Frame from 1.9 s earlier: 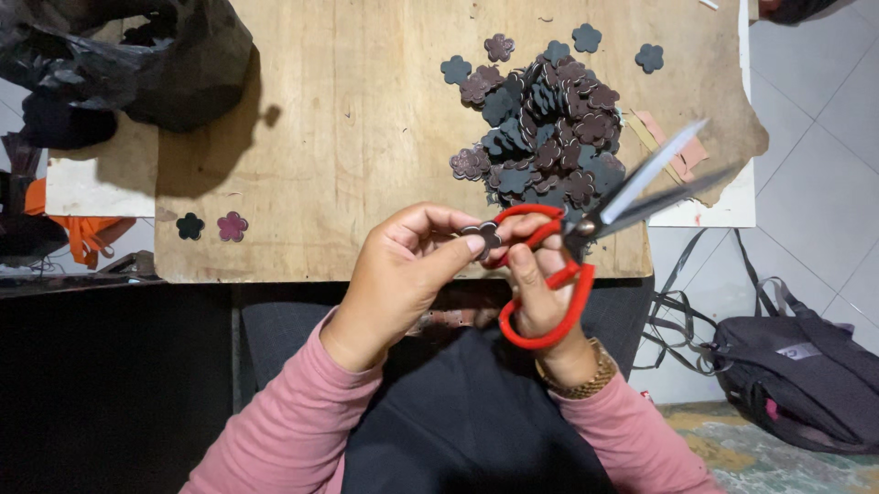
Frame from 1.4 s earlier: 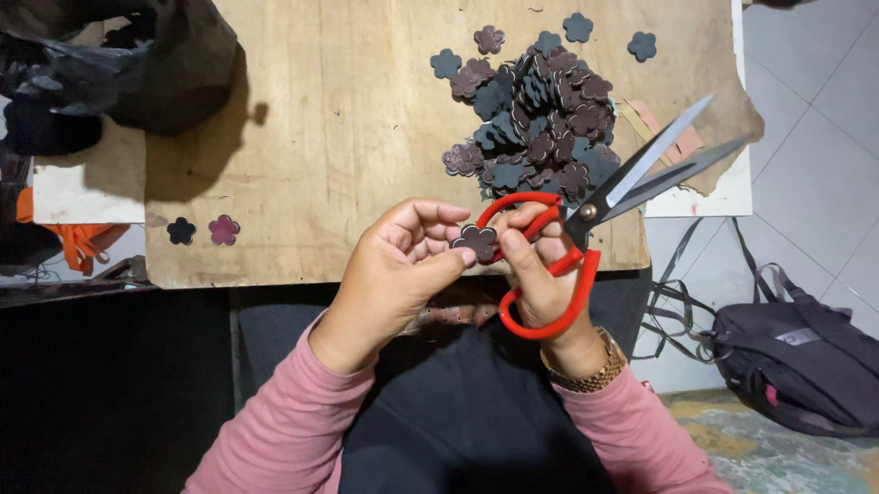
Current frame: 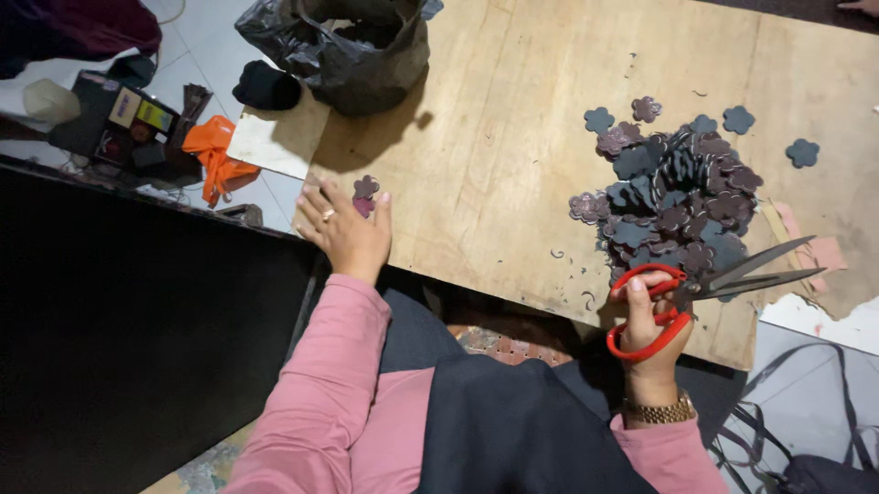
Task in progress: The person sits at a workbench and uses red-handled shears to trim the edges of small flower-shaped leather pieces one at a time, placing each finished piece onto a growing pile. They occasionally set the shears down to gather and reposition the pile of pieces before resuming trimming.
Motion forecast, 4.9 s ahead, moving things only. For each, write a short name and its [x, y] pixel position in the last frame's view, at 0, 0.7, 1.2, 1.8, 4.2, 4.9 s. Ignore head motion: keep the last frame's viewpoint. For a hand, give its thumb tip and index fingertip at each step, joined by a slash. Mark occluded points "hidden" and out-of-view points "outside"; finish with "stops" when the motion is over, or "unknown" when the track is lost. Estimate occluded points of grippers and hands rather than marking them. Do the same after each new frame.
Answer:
red-handled shears: [689, 290] [758, 309] [754, 305] [755, 305] [762, 316] [769, 316]
brown leather flower piece: [367, 187] [367, 187] [367, 187] [415, 150] [437, 142] [437, 142]
pile of leather flower pieces: [673, 199] [673, 199] [673, 199] [673, 199] [673, 199] [687, 210]
left hand: [386, 195]/[321, 171] [401, 202]/[356, 175] [369, 195]/[337, 162] [433, 149]/[423, 142] outside [675, 208]/[667, 185]
right hand: [636, 283]/[638, 281] [755, 285]/[723, 281] [740, 282]/[714, 278] [734, 281]/[716, 274] [722, 293]/[714, 288] [728, 292]/[721, 287]

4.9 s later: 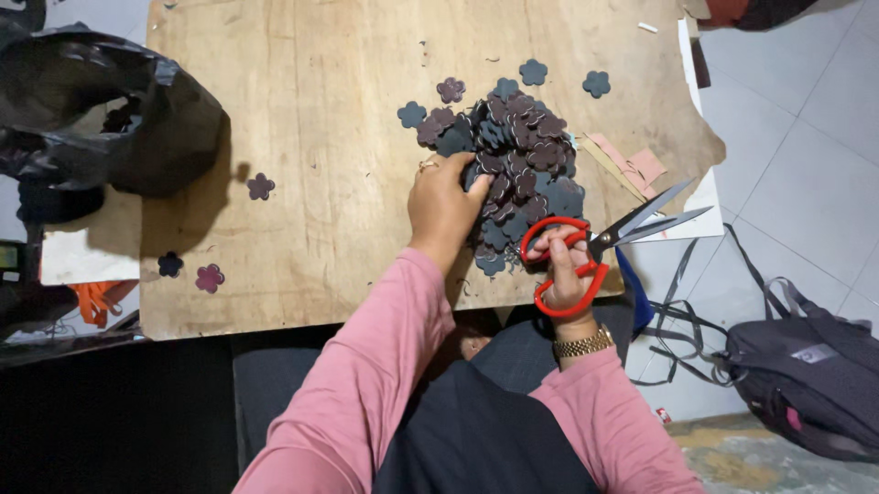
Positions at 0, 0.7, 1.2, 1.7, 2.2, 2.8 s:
red-handled shears: [599, 243] [594, 244] [595, 230] [604, 203] [500, 210] [473, 211]
pile of leather flower pieces: [516, 167] [502, 169] [512, 166] [496, 168] [498, 161] [485, 144]
teal leather flower piece: [596, 84] [596, 84] [596, 84] [596, 84] [596, 84] [574, 79]
left hand: [487, 175]/[471, 156] [442, 147]/[382, 101] [481, 149]/[461, 118] [455, 210]/[437, 155] [491, 252]/[451, 169] [479, 249]/[477, 185]
right hand: [557, 236]/[553, 233] [553, 233]/[547, 231] [555, 217]/[546, 218] [577, 191]/[555, 197] [492, 230]/[513, 209] [538, 68]/[546, 37]

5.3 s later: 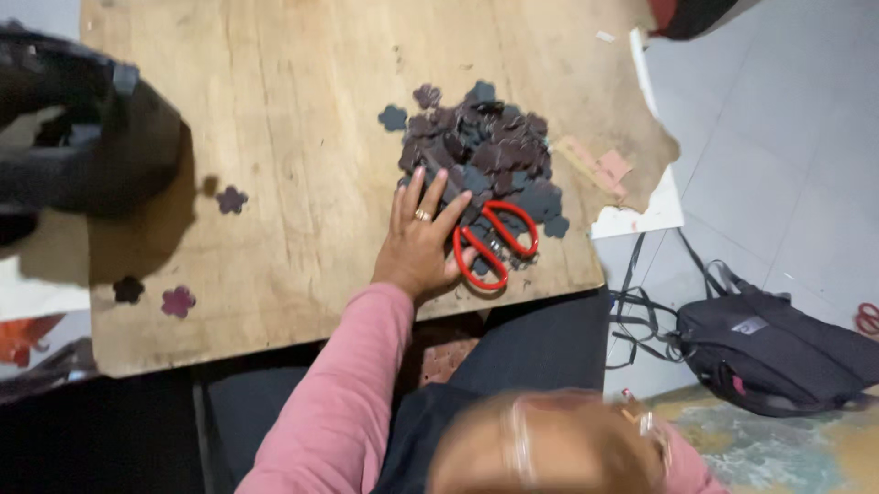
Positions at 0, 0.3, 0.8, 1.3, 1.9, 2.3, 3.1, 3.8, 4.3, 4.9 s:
red-handled shears: [474, 220] [474, 220] [474, 220] [470, 215] [478, 214] [478, 213] [473, 210] [526, 202] [538, 189] [540, 190]
pile of leather flower pieces: [481, 162] [481, 162] [481, 162] [481, 162] [481, 162] [481, 162] [481, 162] [492, 164] [481, 161] [466, 172]
left hand: [471, 255]/[466, 197] [469, 251]/[466, 195] [470, 250]/[467, 194] [469, 252]/[464, 198] [465, 242]/[433, 170] [462, 247]/[468, 194] [462, 239]/[460, 189] [506, 287]/[514, 235] [500, 253]/[501, 234] [484, 267]/[486, 255]
right hand: outside [485, 164]/[504, 142] [509, 168]/[509, 154] [467, 254]/[478, 238] [481, 241]/[485, 233] [470, 238]/[476, 227] [477, 241]/[499, 209] [516, 217]/[521, 200] [532, 208]/[529, 195] [531, 206]/[528, 198]

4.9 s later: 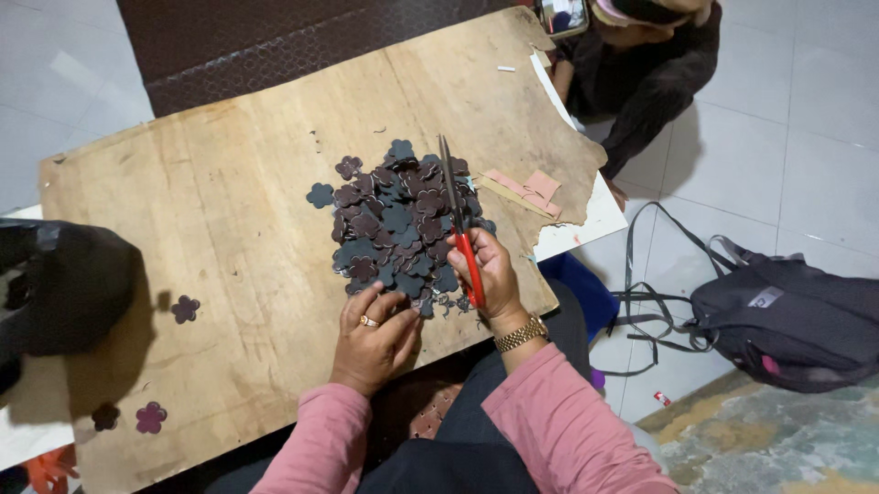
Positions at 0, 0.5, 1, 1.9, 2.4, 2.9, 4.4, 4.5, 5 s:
red-handled shears: [460, 233] [461, 231] [461, 228] [380, 122] [381, 101] [381, 112] [431, 212] [449, 206] [472, 222]
brown leather flower piece: hidden hidden hidden hidden hidden hidden [375, 230] [387, 220] [372, 255]
left hand: [416, 323]/[413, 312] [392, 321]/[390, 315] [390, 313]/[380, 302] [341, 200]/[327, 188] [343, 240]/[329, 235] [351, 222]/[334, 213] [314, 250]/[309, 227] [326, 245]/[316, 222] [363, 257]/[375, 245]
right hand: [450, 253]/[449, 244] [450, 250]/[450, 242] [448, 252]/[449, 243] [370, 145]/[373, 134] [375, 117]/[375, 120] [377, 129]/[377, 131] [385, 233]/[407, 228] [395, 229]/[417, 221] [403, 258]/[423, 245]

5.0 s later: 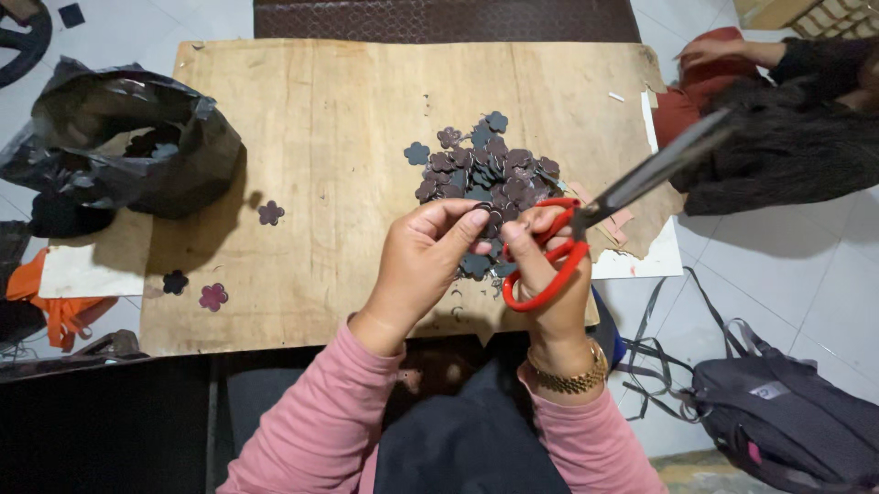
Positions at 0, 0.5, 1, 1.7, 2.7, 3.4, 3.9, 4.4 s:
red-handled shears: [584, 220] [569, 234] [463, 261] [457, 276] [459, 296] [462, 291] [459, 287] [462, 293]
brown leather flower piece: [486, 220] [454, 226] [421, 209] [435, 227] [445, 249] [451, 242] [450, 236] [447, 230]
left hand: [481, 218]/[489, 213] [447, 232]/[452, 214] [406, 219]/[411, 205] [425, 239]/[422, 219] [422, 263]/[396, 191] [429, 254]/[399, 188] [433, 252]/[402, 187] [435, 245]/[410, 193]
right hand: [511, 231]/[533, 225] [491, 250]/[506, 243] [438, 301]/[438, 259] [443, 326]/[427, 270] [460, 351]/[430, 293] [471, 334]/[442, 320] [462, 329]/[441, 320] [467, 344]/[431, 313]

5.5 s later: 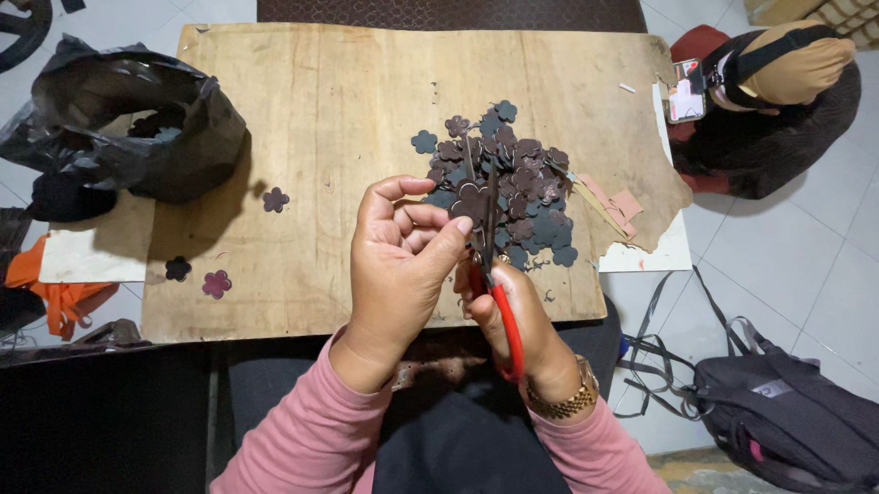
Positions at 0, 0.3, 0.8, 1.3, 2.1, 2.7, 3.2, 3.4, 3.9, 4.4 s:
red-handled shears: [486, 266] [483, 264] [477, 267] [481, 270] [497, 270] [503, 265] [498, 269] [493, 272] [501, 268] [502, 258]
brown leather flower piece: [471, 203] [465, 206] [461, 214] [463, 225] [482, 232] [478, 225] [477, 229] [475, 235] [481, 245] [457, 225]
left hand: [462, 225]/[428, 186] [455, 226]/[420, 184] [450, 230]/[418, 180] [460, 235]/[449, 223] [481, 241]/[472, 238] [473, 227]/[481, 237] [471, 232]/[469, 236] [467, 238]/[467, 237] [474, 248]/[471, 239] [455, 232]/[458, 219]
right hand: [482, 308]/[463, 293] [478, 309]/[465, 295] [479, 311]/[461, 299] [506, 325]/[443, 286] [517, 314]/[461, 293] [526, 312]/[466, 289] [518, 318]/[462, 289] [508, 323]/[460, 292] [511, 296]/[466, 292] [511, 304]/[462, 268]

